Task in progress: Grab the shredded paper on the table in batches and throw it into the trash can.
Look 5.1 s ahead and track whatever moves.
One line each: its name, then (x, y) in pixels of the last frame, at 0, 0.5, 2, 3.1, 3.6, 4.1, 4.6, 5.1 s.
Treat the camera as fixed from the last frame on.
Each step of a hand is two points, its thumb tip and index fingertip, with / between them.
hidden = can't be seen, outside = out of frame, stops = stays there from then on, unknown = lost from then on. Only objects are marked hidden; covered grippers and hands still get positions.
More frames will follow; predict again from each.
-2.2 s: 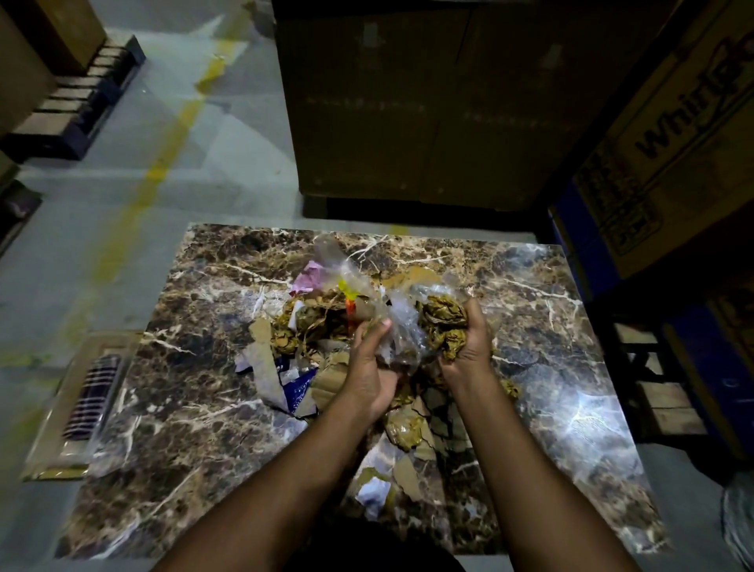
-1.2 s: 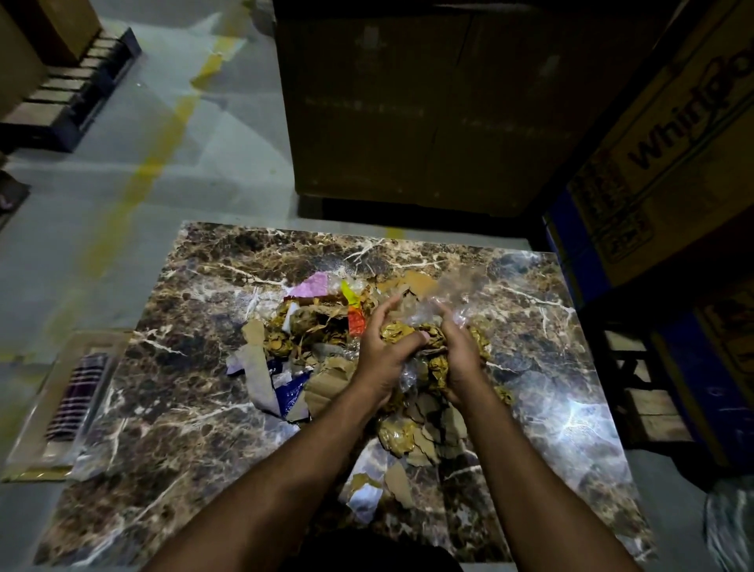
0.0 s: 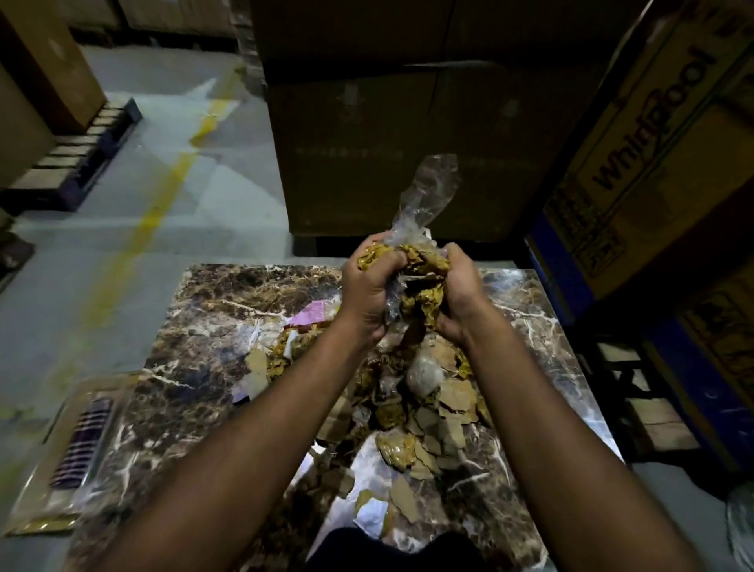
bunch of crumpled brown tape and clear film: (410, 269) (395, 330) outside outside outside stops
left hand: (408, 258)/(403, 242) (395, 318)/(388, 293) outside outside outside outside (317, 526)/(285, 466) (412, 540)/(380, 468)
right hand: (440, 249)/(408, 259) (422, 302)/(385, 311) outside outside outside outside (331, 492)/(333, 443) (463, 467)/(474, 418)

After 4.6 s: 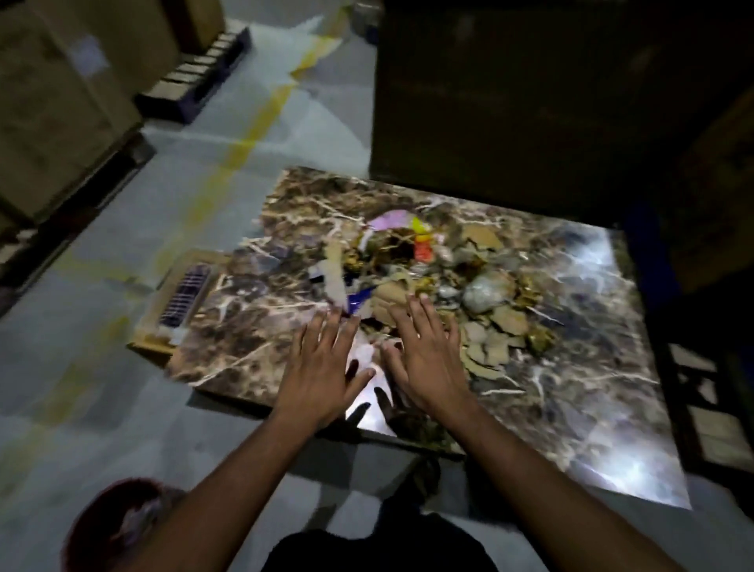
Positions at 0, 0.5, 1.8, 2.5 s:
bunch of small torn cardboard scraps: (477, 348) (477, 348) (466, 344) (493, 304)
left hand: (371, 366)/(352, 317) (442, 413)/(425, 355) (464, 335)/(453, 327) (500, 292)/(497, 275)
right hand: (387, 342)/(394, 311) (503, 372)/(522, 337) (472, 334)/(471, 312) (502, 301)/(498, 292)

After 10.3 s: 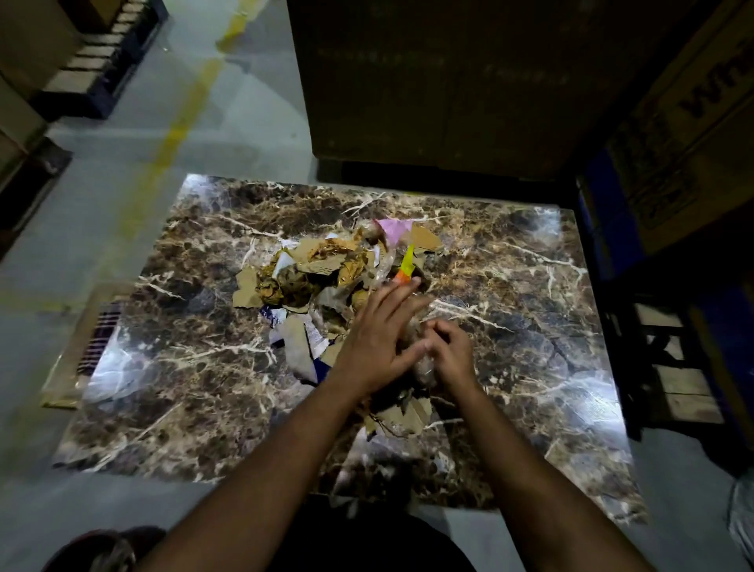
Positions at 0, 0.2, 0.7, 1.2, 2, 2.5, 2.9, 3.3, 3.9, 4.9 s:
wad of clear plastic with red-yellow wrapper: (418, 348) (426, 340) (445, 310) (450, 312) (454, 279) (301, 314) outside outside outside outside
left hand: (430, 337)/(428, 294) (420, 310)/(424, 290) (473, 327)/(448, 280) (463, 317)/(452, 292) (468, 283)/(448, 250) (303, 312)/(274, 284) unknown
right hand: (420, 332)/(418, 333) (432, 318)/(427, 323) (464, 296)/(443, 301) (477, 294)/(444, 287) (476, 251)/(454, 253) (316, 281)/(306, 277) unknown

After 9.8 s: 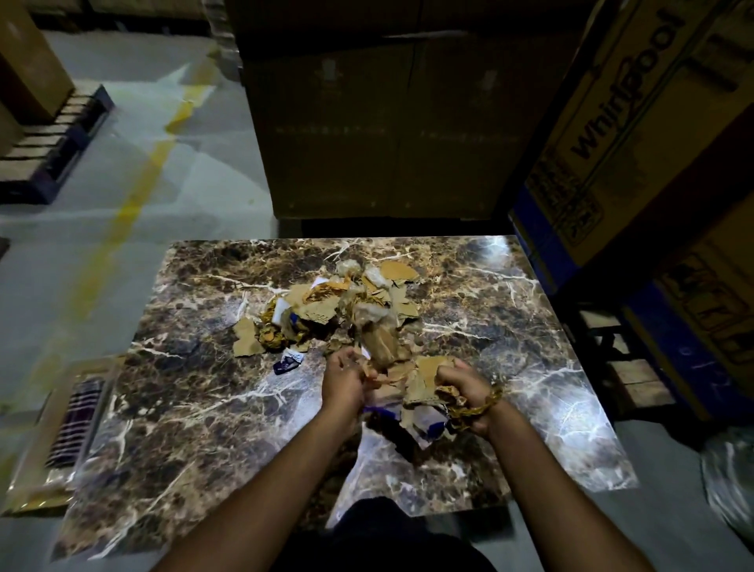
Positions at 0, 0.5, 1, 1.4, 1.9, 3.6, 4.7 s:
bunch of cardboard pieces and brown tape: (418, 387) (411, 372) (391, 374) (394, 355) (398, 333) outside outside
left hand: (358, 370)/(358, 351) (357, 363)/(377, 363) (377, 326)/(387, 320) (376, 330)/(368, 319) (360, 314)/(395, 318) outside outside
right hand: (428, 377)/(433, 372) (419, 359)/(420, 347) (391, 385)/(379, 340) (394, 358)/(398, 336) (404, 326)/(414, 305) outside outside

